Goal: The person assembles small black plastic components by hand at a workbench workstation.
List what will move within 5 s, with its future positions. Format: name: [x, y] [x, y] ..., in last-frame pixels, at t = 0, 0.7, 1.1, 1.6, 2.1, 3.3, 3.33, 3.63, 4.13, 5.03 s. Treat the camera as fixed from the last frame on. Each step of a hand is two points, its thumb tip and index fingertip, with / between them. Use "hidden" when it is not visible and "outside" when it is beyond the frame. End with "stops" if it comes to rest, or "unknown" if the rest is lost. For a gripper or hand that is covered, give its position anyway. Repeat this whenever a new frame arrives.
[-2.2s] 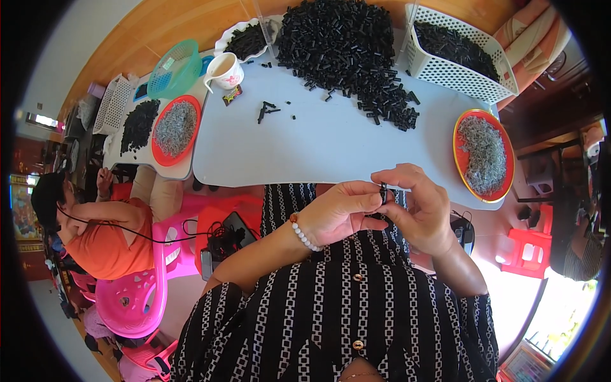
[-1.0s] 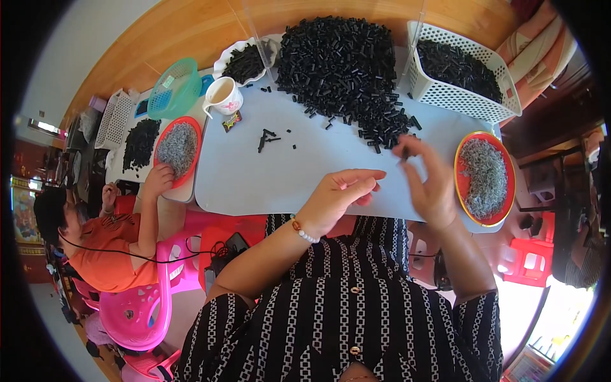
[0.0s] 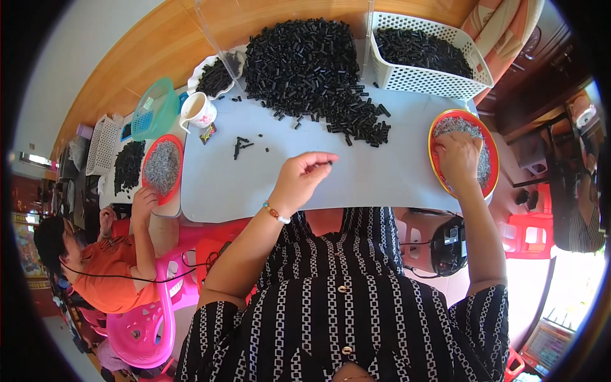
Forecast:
black plastic tube: [329, 163] [344, 204] [346, 209] [346, 202] [352, 207] [348, 203] [347, 203] [351, 207] [357, 204] [343, 203]
left hand: [329, 169]/[333, 159] [337, 207]/[347, 194] [338, 209]/[343, 203] [337, 203]/[346, 196] [340, 208]/[349, 203] [337, 208]/[348, 204] [337, 208]/[347, 203] [340, 210]/[354, 202] [348, 212]/[358, 202] [338, 210]/[341, 200]
right hand: [443, 147]/[440, 143] [441, 142]/[437, 141] [438, 142]/[437, 137] [443, 143]/[443, 143] [443, 149]/[444, 148] [445, 143]/[445, 140] [446, 142]/[445, 138] [454, 140]/[454, 136] [368, 200]/[371, 196] [382, 150]/[379, 147]

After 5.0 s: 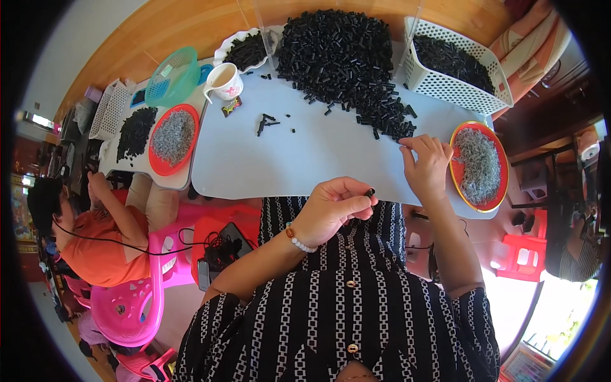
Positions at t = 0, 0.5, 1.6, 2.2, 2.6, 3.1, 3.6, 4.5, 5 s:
black plastic tube: [369, 193] [369, 192] [370, 187] [372, 191] [375, 195] [381, 203] [382, 208] [384, 209] [385, 215]
short black plastic cap: hidden hidden hidden hidden [395, 162] [387, 193] [389, 201] [389, 204] [390, 212]
left hand: [363, 199]/[367, 190] [361, 198]/[369, 186] [361, 192]/[368, 184] [363, 196]/[374, 189] [369, 201]/[377, 194] [373, 208]/[381, 198] [371, 214]/[381, 206] [376, 215]/[384, 207] [377, 221]/[384, 212]
right hand: [407, 148]/[405, 145] [409, 154]/[409, 149] [405, 156]/[403, 154] [395, 144]/[397, 142] [401, 164]/[398, 154] [387, 197]/[392, 192] [390, 207]/[396, 202] [396, 208]/[398, 207] [407, 208]/[405, 214]

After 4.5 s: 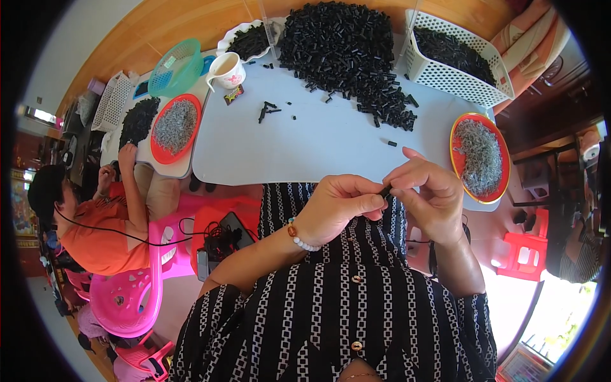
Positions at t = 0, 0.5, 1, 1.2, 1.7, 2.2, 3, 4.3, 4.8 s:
left hand: [375, 199]/[384, 192] [377, 205]/[384, 197] [370, 190]/[379, 183] [369, 189]/[379, 184] [369, 188]/[382, 190] [366, 185]/[379, 189] [369, 193]/[378, 201] [370, 130]/[368, 129] [352, 146]/[359, 141]
right hand: [396, 192]/[398, 190] [407, 191]/[405, 197] [392, 198]/[395, 166] [384, 199]/[385, 170] [376, 198]/[382, 175] [373, 197]/[379, 179] [375, 206]/[377, 182] [468, 124]/[466, 127] [463, 144]/[462, 143]

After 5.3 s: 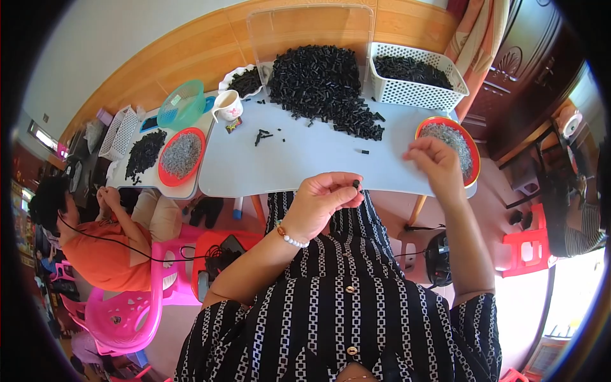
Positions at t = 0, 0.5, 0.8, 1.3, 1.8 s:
black plastic tube: [356, 184] [353, 200] [353, 215] [363, 217] [333, 200]
small metal spring: hidden [366, 206] [357, 219] hidden hidden
left hand: [350, 190]/[358, 175] [342, 198]/[351, 190] [340, 214]/[348, 207] [352, 220]/[359, 214] [325, 203]/[335, 191]
right hand: [412, 152]/[410, 149] [373, 210]/[373, 204] [365, 220]/[365, 213] [372, 215]/[367, 205] [384, 147]/[385, 140]

